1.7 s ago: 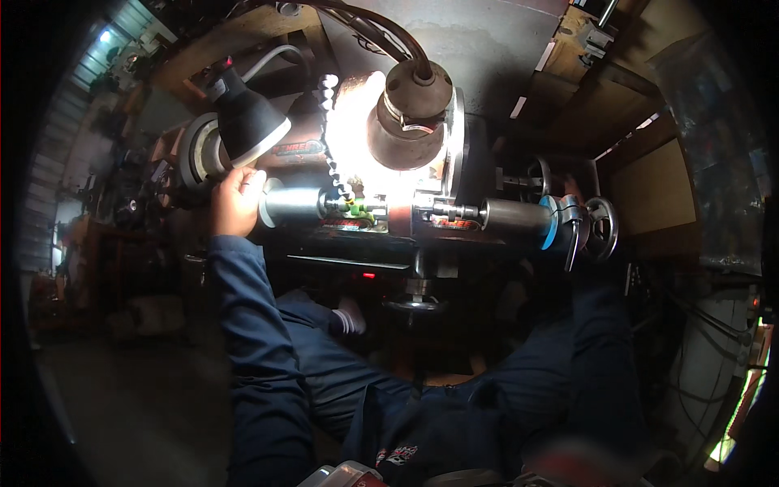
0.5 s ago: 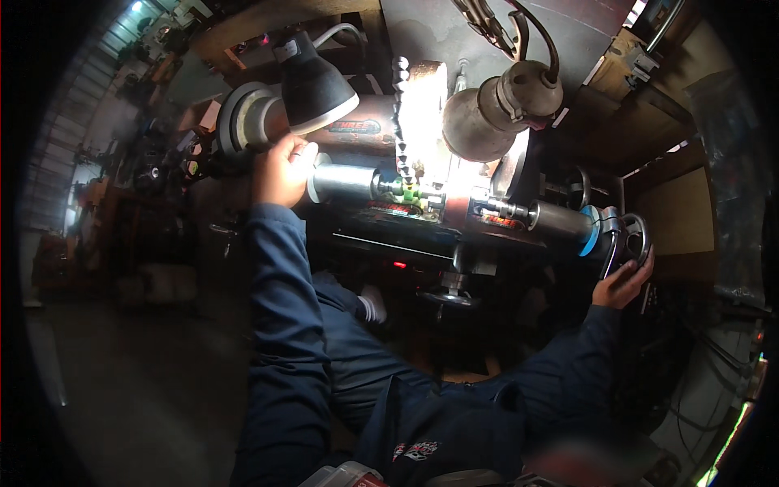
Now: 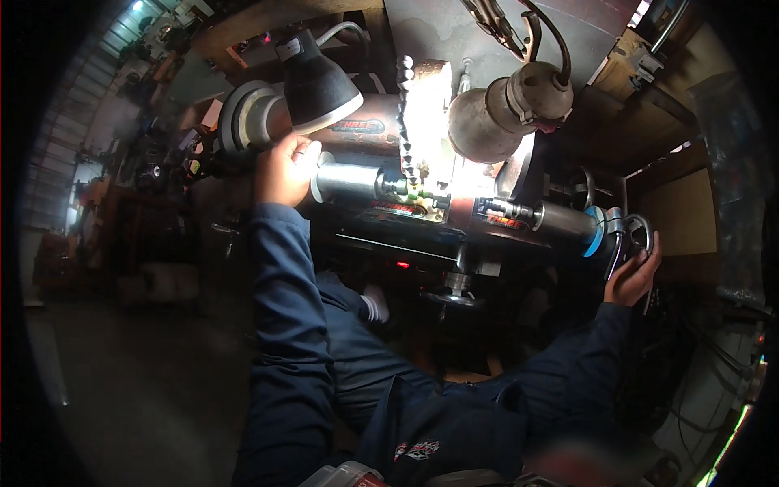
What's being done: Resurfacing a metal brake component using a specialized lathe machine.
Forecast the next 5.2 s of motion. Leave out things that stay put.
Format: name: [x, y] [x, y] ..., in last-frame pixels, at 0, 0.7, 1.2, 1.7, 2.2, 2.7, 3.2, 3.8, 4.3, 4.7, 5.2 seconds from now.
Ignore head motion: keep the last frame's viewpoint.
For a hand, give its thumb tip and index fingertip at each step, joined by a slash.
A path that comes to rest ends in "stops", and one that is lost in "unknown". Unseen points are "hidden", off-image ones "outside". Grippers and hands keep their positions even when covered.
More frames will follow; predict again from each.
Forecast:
right hand: [646, 249]/[658, 232] [638, 209]/[637, 208] [640, 215]/[639, 210] [647, 256]/[656, 242] [615, 261]/[636, 263] [650, 240]/[658, 226] [635, 264]/[649, 257] [648, 228]/[650, 215] [646, 259]/[656, 243] [649, 233]/[654, 219] [648, 187]/[657, 194]

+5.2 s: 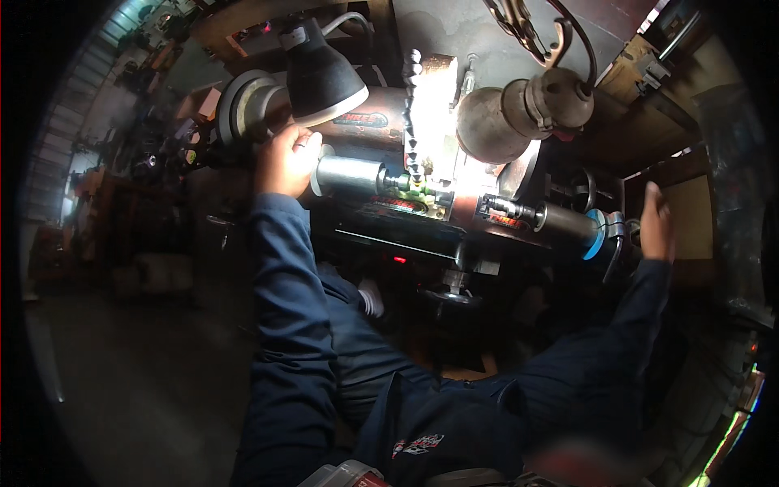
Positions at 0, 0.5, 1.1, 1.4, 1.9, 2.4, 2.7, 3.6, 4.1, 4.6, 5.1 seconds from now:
large chrome spoked handwheel: [637, 243] [640, 248] [640, 244] [641, 262] stops
steel spindle cradle holding a shaft: [465, 203] [475, 204] [475, 201] [478, 206] [474, 217] [483, 216] [492, 213] [493, 205] stops
left hand: [323, 133]/[315, 135] [324, 132]/[317, 134] [326, 130]/[320, 134] [322, 137]/[317, 132] [285, 139]/[295, 143] [263, 131]/[287, 140] [291, 138]/[308, 143] [344, 135]/[330, 113] [343, 131]/[331, 112] [340, 131]/[330, 123] [338, 129]/[327, 126]
right hand: [654, 197]/[662, 203] [651, 232]/[653, 218] [637, 219]/[635, 215] [637, 267]/[658, 250] [581, 256]/[582, 235] [583, 258]/[583, 238] [585, 257]/[582, 235] [700, 275]/[684, 255] [673, 230]/[647, 227] [664, 228]/[645, 226] [660, 220]/[644, 227]

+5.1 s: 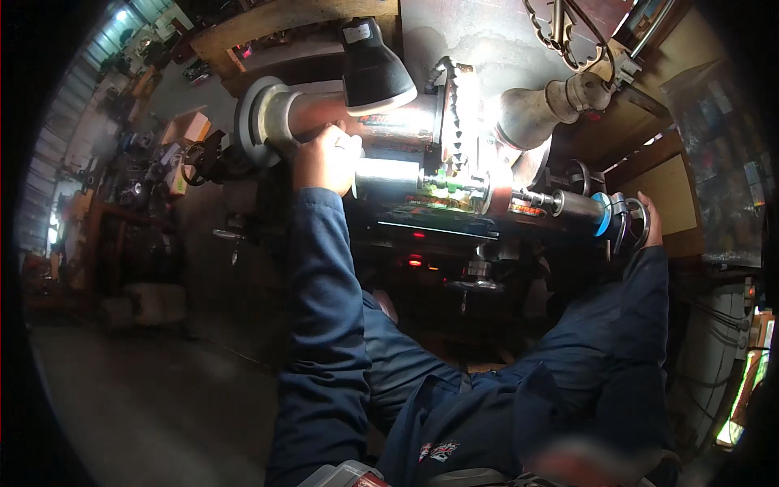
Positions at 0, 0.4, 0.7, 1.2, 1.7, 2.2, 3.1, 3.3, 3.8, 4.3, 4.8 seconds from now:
steel spindle cradle holding a shaft: [499, 194] [495, 193] [488, 197] [478, 197] [461, 203] [459, 210] [486, 199] [492, 195] [501, 192] stops
left hand: [355, 136]/[342, 135] [354, 137]/[342, 139] [351, 139]/[338, 141] [345, 139]/[334, 145] [334, 146]/[324, 151] [328, 148]/[320, 153] [347, 144]/[336, 147] [354, 139]/[340, 146] [360, 136]/[346, 143] stops
right hand: [643, 192]/[630, 201] [647, 199]/[626, 197] [639, 195]/[629, 200] [615, 199]/[608, 181] [587, 180]/[580, 172] [583, 188]/[572, 185] [638, 242]/[637, 232] [637, 237]/[646, 228] [646, 215]/[648, 205] [641, 197]/[641, 194] [625, 199]/[628, 202]

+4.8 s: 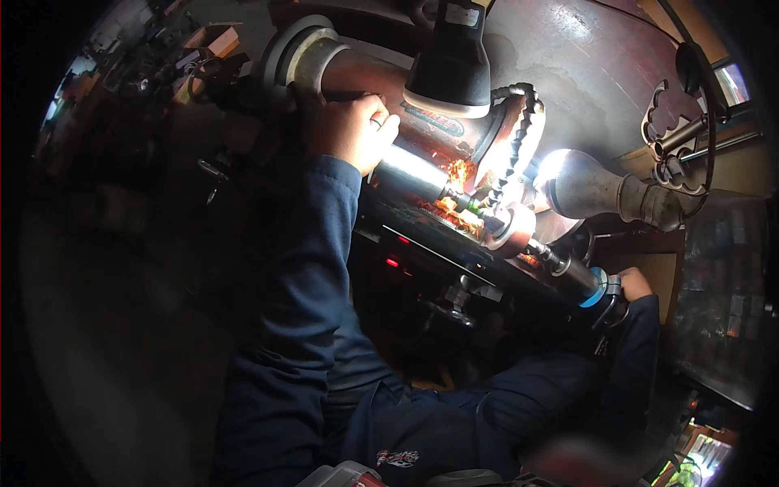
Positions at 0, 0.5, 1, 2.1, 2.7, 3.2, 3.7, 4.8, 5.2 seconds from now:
steel spindle cradle holding a shaft: [515, 231] [513, 231] [514, 230] [505, 233] [489, 231] [502, 231] [509, 233] [517, 230] [518, 236]
right hand: [613, 277]/[614, 280] [610, 280]/[612, 287] [632, 287]/[631, 283] [588, 324]/[610, 326] [577, 318]/[602, 325] [622, 311]/[631, 307] [618, 275]/[615, 275] [632, 303]/[635, 295] [607, 319]/[620, 318]

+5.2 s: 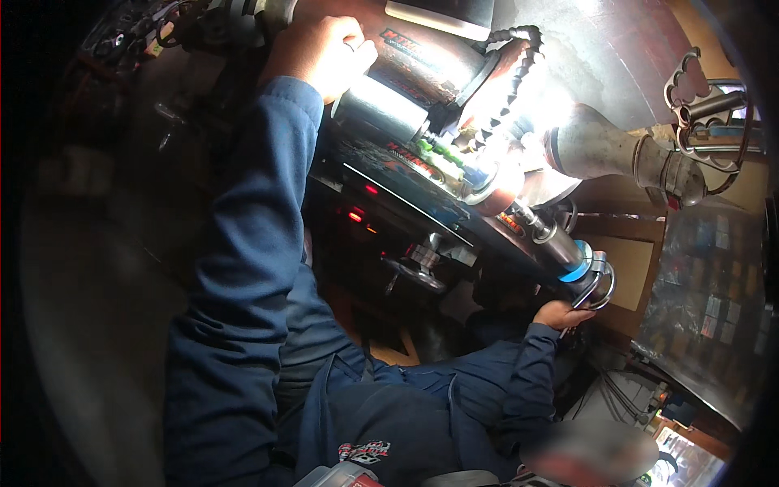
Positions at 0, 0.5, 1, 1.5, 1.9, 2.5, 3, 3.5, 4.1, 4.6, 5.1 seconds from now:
steel spindle cradle holding a shaft: [499, 192] [487, 188] [485, 198] [473, 197] [488, 201] [493, 205] [496, 202] [501, 205] [499, 200] [498, 196] [515, 210]
left hand: [367, 42]/[349, 47] [363, 40]/[345, 41] [339, 53]/[330, 46] [313, 30]/[314, 49] [300, 24]/[323, 49] [356, 71]/[350, 64] [361, 61]/[364, 36] [372, 65]/[368, 35] [376, 58]/[363, 53] [383, 56]/[363, 52] [391, 59]/[373, 50]
right hand: [582, 296]/[594, 296] [565, 282]/[582, 288] [608, 274]/[616, 266] [568, 289]/[607, 264] [547, 266]/[554, 249] [574, 265]/[590, 234] [593, 303]/[599, 299] [612, 279]/[601, 268] [614, 304]/[607, 294] [626, 271]/[613, 252] [629, 270]/[612, 251]

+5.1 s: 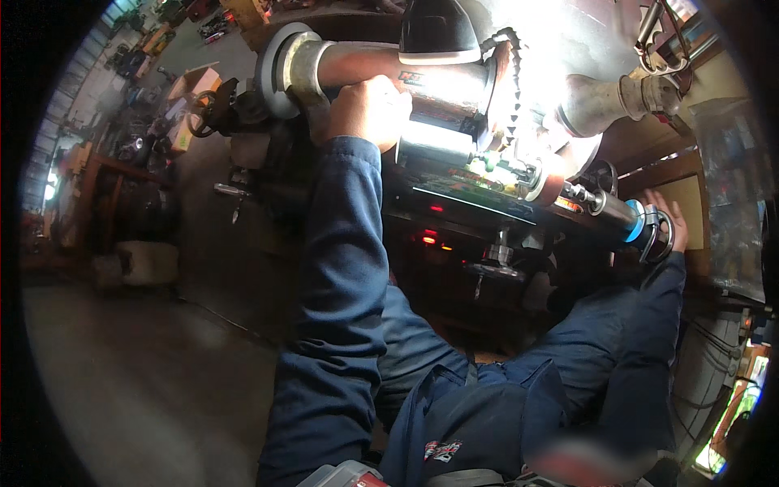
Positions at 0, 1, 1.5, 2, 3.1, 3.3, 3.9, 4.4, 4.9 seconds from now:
steel spindle cradle holding a shaft: [548, 184] [532, 181] [522, 180] [496, 178] [488, 189] [484, 187] [494, 187] stops
chrome handwheel with crank handle: [494, 272] [486, 272] [492, 275] [487, 274] [487, 274] [487, 274] [487, 274] [487, 275] [462, 286]
dark metal feed handwheel: [605, 179] [605, 179] [605, 179] [605, 179] [589, 178] stops
left hand: [391, 96]/[372, 94] [379, 98]/[360, 102] [372, 98]/[355, 103] [356, 102]/[343, 107] [347, 109]/[336, 117] [346, 107]/[335, 116] [343, 107]/[332, 117] [352, 105]/[342, 115] [354, 104]/[342, 115]
right hand: [672, 197]/[650, 186] [470, 263]/[460, 266] [508, 267]/[476, 264] [568, 273]/[558, 276] [589, 168]/[582, 164] [605, 201]/[594, 200] [484, 304]/[475, 295] [491, 271]/[473, 278] [476, 272]/[464, 281]

